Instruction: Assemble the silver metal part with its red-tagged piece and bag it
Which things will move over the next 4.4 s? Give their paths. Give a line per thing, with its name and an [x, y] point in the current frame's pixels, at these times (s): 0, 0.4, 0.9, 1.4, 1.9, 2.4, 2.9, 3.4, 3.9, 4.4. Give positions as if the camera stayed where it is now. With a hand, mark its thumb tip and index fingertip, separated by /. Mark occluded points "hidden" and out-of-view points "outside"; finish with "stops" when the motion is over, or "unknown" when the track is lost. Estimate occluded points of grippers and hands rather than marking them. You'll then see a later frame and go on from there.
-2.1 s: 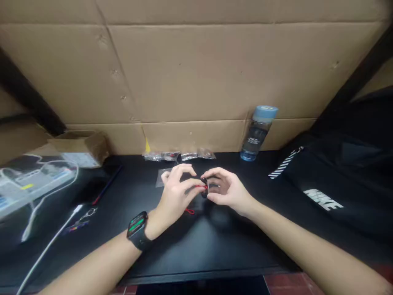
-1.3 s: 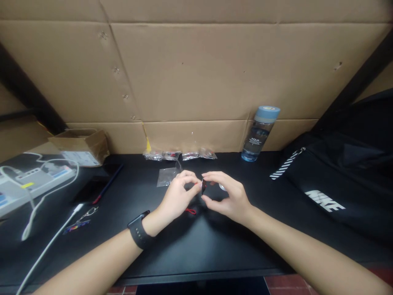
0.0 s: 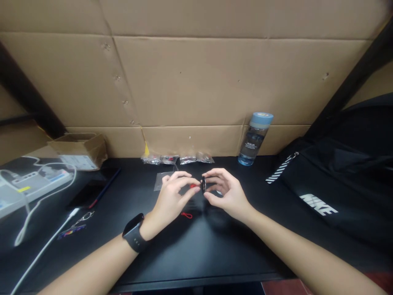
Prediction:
red cord loop: [195, 186] [196, 186] [199, 188] [197, 188] [195, 187] [196, 187] [200, 185] [202, 190] [199, 189] [199, 187]
left hand: [197, 188]/[198, 186] [197, 186]/[198, 185] [197, 188]/[199, 187] [198, 187]/[200, 189] [199, 187]/[200, 188] [197, 186]/[199, 187] [196, 187]/[197, 184] [197, 188]/[200, 187] [200, 197]/[204, 181] [200, 196]/[199, 181]
right hand: [205, 195]/[209, 176] [205, 198]/[208, 177] [204, 200]/[207, 178] [202, 200]/[205, 179] [202, 197]/[201, 179] [201, 200]/[203, 179] [204, 196]/[208, 176] [202, 199]/[205, 178] [203, 195]/[205, 177] [206, 186]/[205, 188]

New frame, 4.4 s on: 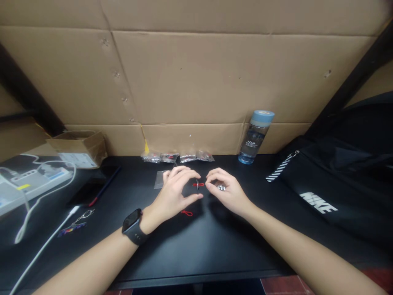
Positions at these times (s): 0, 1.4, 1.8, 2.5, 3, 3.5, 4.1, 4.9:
silver metal disc: [220, 188] [220, 188] [222, 187] [217, 187] [202, 192] [199, 189] [201, 190] [216, 193]
red cord loop: [187, 213] [187, 213] [187, 215] [196, 195] [199, 192] [195, 189] [196, 188] [196, 202]
left hand: [201, 194]/[199, 179] [201, 202]/[207, 186] [190, 218]/[192, 205] [196, 197]/[195, 196] [204, 195]/[204, 195] [201, 190]/[200, 191] [199, 190]/[198, 189] [196, 203]/[197, 203]
right hand: [206, 185]/[205, 186] [220, 183]/[216, 176] [223, 194]/[218, 183] [219, 193]/[213, 184] [208, 195]/[208, 188] [204, 188]/[199, 179] [205, 190]/[200, 176] [220, 202]/[212, 189]

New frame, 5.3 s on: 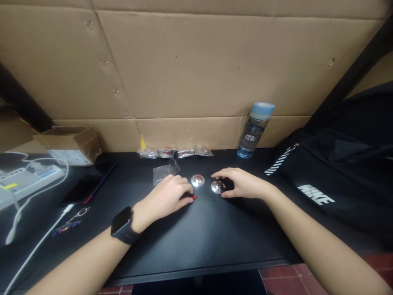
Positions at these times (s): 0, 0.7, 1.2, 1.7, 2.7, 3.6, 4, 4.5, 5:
silver metal disc: [217, 186] [220, 194] [212, 188] [207, 202] [211, 187] [213, 193] [213, 192] [213, 190] [222, 190]
red cord loop: [193, 197] [197, 191] [196, 191] [196, 190] [194, 185] [196, 189] stops
left hand: [193, 198]/[192, 195] [195, 193]/[197, 192] [194, 192]/[195, 192] [194, 190]/[196, 192] [195, 187]/[197, 186] [195, 191]/[197, 191] stops
right hand: [223, 196]/[211, 178] [224, 202]/[215, 191] [217, 188]/[211, 190] [216, 209]/[213, 205] [218, 195]/[202, 183] [220, 202]/[203, 186] [218, 200]/[202, 190] [216, 198]/[212, 187] [227, 200]/[215, 192]

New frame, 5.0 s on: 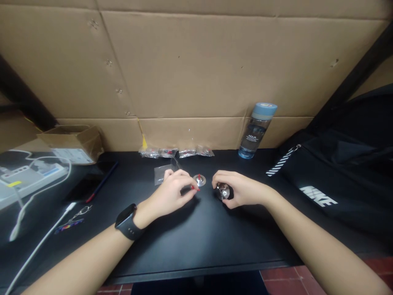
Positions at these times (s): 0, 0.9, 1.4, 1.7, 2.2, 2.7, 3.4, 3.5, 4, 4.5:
silver metal disc: [223, 191] [210, 182] [206, 183] [206, 184] [204, 187] [204, 187] [202, 189] [201, 188] [204, 184] [202, 187]
left hand: [195, 190]/[197, 191] [198, 185]/[197, 184] [201, 188]/[201, 186] [201, 187]/[204, 184] [203, 188]/[202, 188] [202, 186]/[202, 188] [202, 187]/[201, 190] [202, 188]/[201, 190] [200, 186]/[202, 185] [198, 186]/[200, 183]
right hand: [228, 200]/[216, 192] [214, 191]/[210, 172] [211, 196]/[209, 173] [211, 197]/[208, 174] [210, 201]/[207, 175] [209, 203]/[207, 176] [204, 205]/[202, 181] [204, 204]/[203, 181] [208, 197]/[210, 175] [205, 202]/[207, 179]

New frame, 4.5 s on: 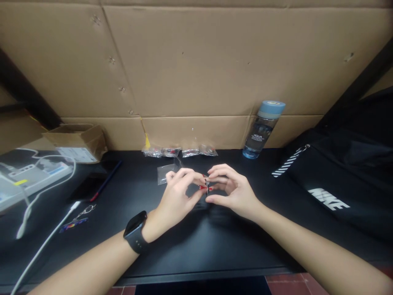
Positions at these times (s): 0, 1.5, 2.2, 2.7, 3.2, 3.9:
silver metal disc: [203, 179] [203, 179] [203, 183] [204, 184] [204, 192] [209, 182]
silver metal disc: [207, 188] [202, 191] [222, 187] [220, 198] [221, 199] [217, 185]
red cord loop: [206, 188] [211, 188] [224, 184] [220, 194] [223, 195] [220, 181]
left hand: [202, 187]/[204, 184] [209, 203]/[206, 188] [202, 190]/[206, 186] [203, 185]/[208, 185] [201, 188]/[208, 187] [202, 179]/[202, 181]
right hand: [210, 204]/[211, 180] [217, 187]/[218, 190] [227, 185]/[228, 185] [222, 196]/[221, 196] [224, 198]/[225, 197] [220, 184]/[218, 185]

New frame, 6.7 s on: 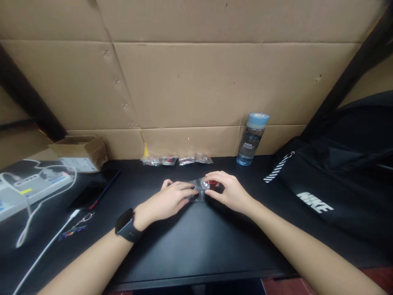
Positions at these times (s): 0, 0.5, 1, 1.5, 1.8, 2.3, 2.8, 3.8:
silver metal disc: [204, 184] [205, 192] [202, 195] [200, 197] [196, 193] [201, 188] [199, 182] [199, 183]
silver metal disc: [207, 184] [207, 192] [204, 195] [201, 197] [197, 193] [202, 188] [201, 182] [200, 183]
red cord loop: [213, 184] [209, 189] [205, 193] [202, 197] [197, 195] [201, 188] [200, 180] [199, 183]
small clear plastic bag: [195, 191] [198, 195] [197, 197] [198, 199] [196, 195] [200, 191] stops
left hand: [188, 198]/[200, 194] [195, 203]/[202, 189] [196, 205]/[201, 186] [196, 209]/[202, 187] [196, 205]/[203, 188] [195, 200]/[195, 177] [196, 202]/[199, 181] [190, 190]/[192, 188]
right hand: [208, 192]/[204, 183] [209, 197]/[204, 192] [205, 204]/[201, 191] [207, 202]/[204, 186] [202, 197]/[202, 186] [204, 192]/[201, 181] [202, 188]/[198, 176] [209, 190]/[206, 190]

